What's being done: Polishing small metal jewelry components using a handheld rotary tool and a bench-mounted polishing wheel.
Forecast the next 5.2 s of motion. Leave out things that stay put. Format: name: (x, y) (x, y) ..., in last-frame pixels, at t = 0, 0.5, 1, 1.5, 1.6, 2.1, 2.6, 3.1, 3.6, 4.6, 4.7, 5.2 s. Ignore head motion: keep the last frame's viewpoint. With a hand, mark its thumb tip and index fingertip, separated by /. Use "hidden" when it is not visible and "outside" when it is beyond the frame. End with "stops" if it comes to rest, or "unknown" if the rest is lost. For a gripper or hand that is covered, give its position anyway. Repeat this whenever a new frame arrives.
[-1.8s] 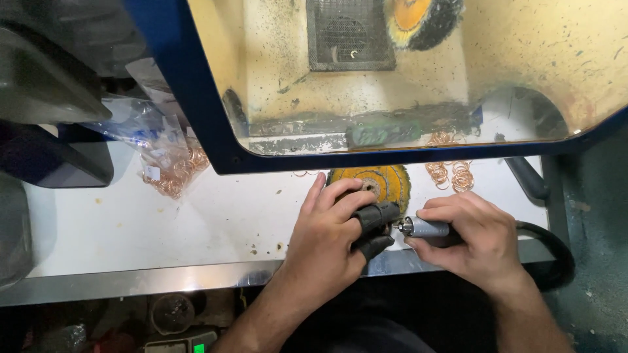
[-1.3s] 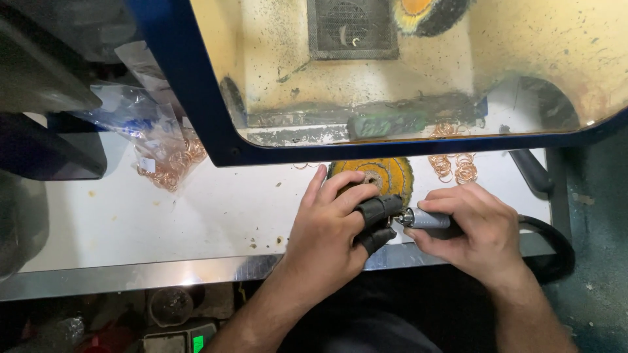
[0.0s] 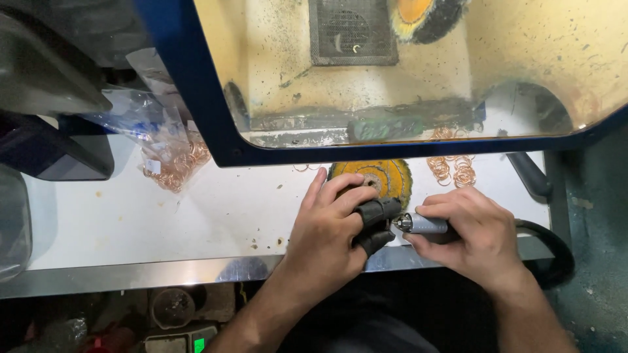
left hand: (390, 236)/(385, 212) (389, 236)/(388, 212) (389, 236)/(389, 211) (387, 234)/(380, 216) (386, 234)/(376, 220) (388, 237)/(391, 210) (388, 236)/(389, 212) (389, 236)/(390, 211) (384, 235)/(387, 213) (385, 238)/(377, 222) (389, 238)/(387, 214) (378, 236)/(389, 212)

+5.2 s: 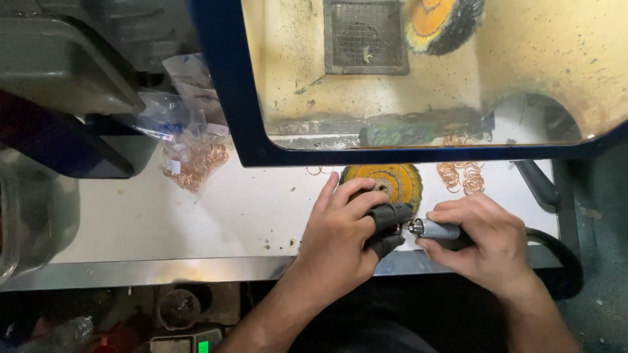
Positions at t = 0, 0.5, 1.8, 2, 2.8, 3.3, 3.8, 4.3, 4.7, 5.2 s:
gray rotary tool handpiece: (441, 230) (438, 229) (440, 230) (439, 229) (498, 222) (495, 219) (492, 221) (494, 220) (498, 219) (527, 214)
gold link bracelet: hidden hidden (176, 222) (176, 222) (176, 222) (176, 222) (176, 222) (176, 222) (154, 229) (95, 232)
small bunch of copper rings: (399, 228) (399, 229) (400, 230) (400, 229) (397, 226) (396, 225) (325, 179) (317, 178) stops
left hand: (388, 240)/(399, 216) (398, 241)/(400, 215) (393, 239)/(391, 220) (395, 239)/(393, 218) (399, 240)/(386, 219) (398, 242)/(388, 216) (305, 204)/(300, 199) (287, 261)/(258, 221) (233, 277)/(194, 230) (326, 310)/(301, 254)
right hand: (418, 238)/(433, 217) (417, 234)/(433, 215) (418, 236)/(433, 215) (416, 236)/(432, 214) (476, 217)/(507, 209) (474, 215)/(503, 209) (476, 213)/(501, 208) (475, 213)/(503, 207) (480, 213)/(507, 206) (504, 209)/(539, 198)

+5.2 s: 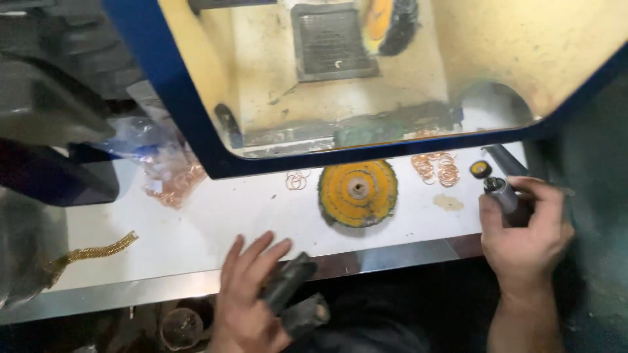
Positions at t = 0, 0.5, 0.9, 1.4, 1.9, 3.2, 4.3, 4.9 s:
gray rotary tool handpiece: (504, 198) (479, 175) (484, 168) (477, 166) (489, 168) (420, 183) (448, 220) hidden
left hand: (312, 308)/(286, 256) (357, 277)/(326, 273) (354, 279)/(338, 263) (353, 277)/(342, 251) (354, 271)/(333, 257) (367, 252)/(365, 215) (356, 250)/(365, 209) (361, 243)/(359, 193)
right hand: (482, 196)/(514, 182) (453, 181)/(476, 159) (460, 173)/(485, 150) (459, 173)/(475, 161) (465, 173)/(482, 159) (393, 195)/(408, 170) (414, 235)/(437, 201) (302, 331)/(299, 319)

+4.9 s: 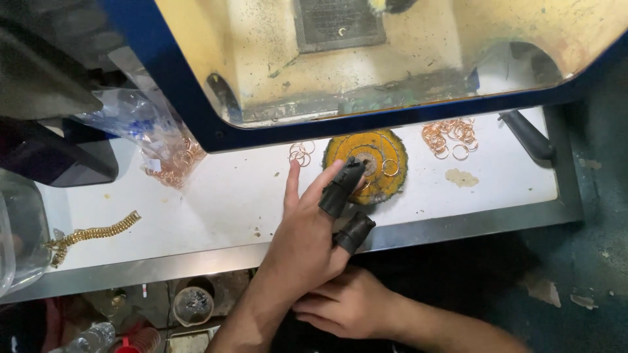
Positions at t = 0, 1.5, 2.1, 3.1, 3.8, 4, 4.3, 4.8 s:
small bunch of copper rings: (361, 184) (377, 196) stops
single copper ring: (391, 168) (391, 168) (386, 180) (383, 195) (381, 194) (381, 195) (381, 196) hidden
left hand: (363, 223)/(360, 170) (377, 211)/(366, 187) (373, 208)/(370, 182) (364, 208)/(366, 182) (364, 208)/(359, 196) (360, 209)/(360, 197) (366, 209)/(365, 191) (367, 206)/(361, 197)
right hand: (304, 312)/(301, 300) (414, 172)/(417, 153) (394, 176)/(387, 176) (395, 194)/(393, 188) (391, 197)/(412, 180) (386, 199)/(412, 180) (393, 200)/(410, 179) (388, 204)/(398, 184)

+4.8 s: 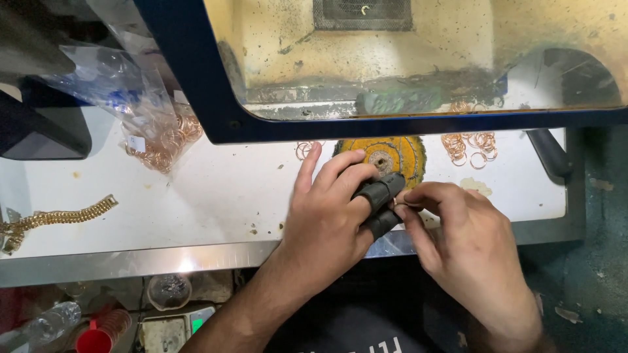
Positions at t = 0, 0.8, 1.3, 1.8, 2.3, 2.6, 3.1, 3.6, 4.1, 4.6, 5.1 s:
gray rotary tool handpiece: hidden hidden hidden hidden hidden hidden (469, 258) (461, 152) (473, 192) (441, 202) (437, 201)
left hand: (379, 213)/(374, 203) (384, 215)/(374, 203) (387, 213)/(377, 198) (390, 214)/(374, 204) (400, 218)/(391, 195) (399, 219)/(393, 192) (401, 219)/(382, 194) (402, 217)/(384, 193) (399, 217)/(391, 188) (387, 216)/(389, 188) (393, 217)/(392, 188)
right hand: (402, 212)/(417, 193) (401, 205)/(425, 176) (395, 206)/(418, 180) (393, 205)/(423, 178) (311, 300)/(313, 283) (308, 298)/(308, 276) (448, 265)/(476, 243) (440, 145)/(473, 137) (460, 194)/(479, 178) (419, 204)/(432, 187) (415, 206)/(431, 186)

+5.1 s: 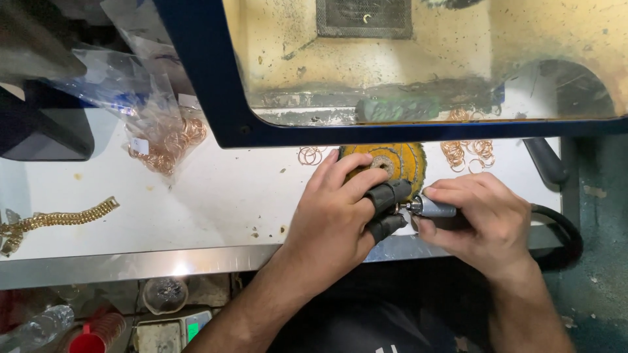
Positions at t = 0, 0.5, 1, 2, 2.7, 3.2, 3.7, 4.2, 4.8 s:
gray rotary tool handpiece: (438, 207) (453, 210) (439, 209) stops
left hand: (394, 222)/(393, 193) (370, 224)/(377, 210) (379, 225)/(380, 206) (393, 221)/(390, 197) (384, 218)/(381, 205) (379, 219)/(382, 202) (389, 218)/(381, 206) (388, 218)/(385, 200) (391, 219)/(387, 198)

